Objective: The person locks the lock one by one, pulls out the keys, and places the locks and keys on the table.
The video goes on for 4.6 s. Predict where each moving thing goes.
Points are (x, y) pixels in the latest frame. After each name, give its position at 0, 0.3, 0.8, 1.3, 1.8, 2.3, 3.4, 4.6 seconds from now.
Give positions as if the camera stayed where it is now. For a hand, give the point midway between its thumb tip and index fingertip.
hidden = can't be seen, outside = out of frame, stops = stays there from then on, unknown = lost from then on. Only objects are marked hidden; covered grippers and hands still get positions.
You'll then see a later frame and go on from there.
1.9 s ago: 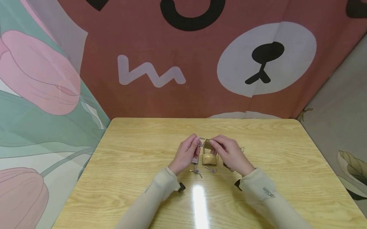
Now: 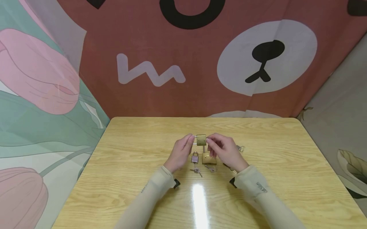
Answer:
small brass padlock: (201, 140) (200, 140) (188, 135) (187, 136) (186, 136) (186, 136) (190, 131) (189, 140)
small silver key: hidden (207, 140) (211, 139) (193, 142) (187, 149) stops
left hand: (195, 142) (193, 142) (182, 138) (181, 139) (180, 139) (181, 138) (188, 133) (187, 143)
right hand: (207, 142) (208, 142) (215, 140) (195, 144) (191, 145) (191, 129) (192, 130) (189, 140)

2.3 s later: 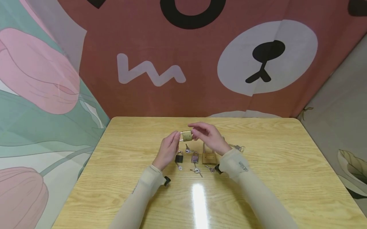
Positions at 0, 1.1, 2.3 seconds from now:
left hand: (181, 138) (188, 133) (187, 142)
right hand: (191, 129) (192, 130) (189, 140)

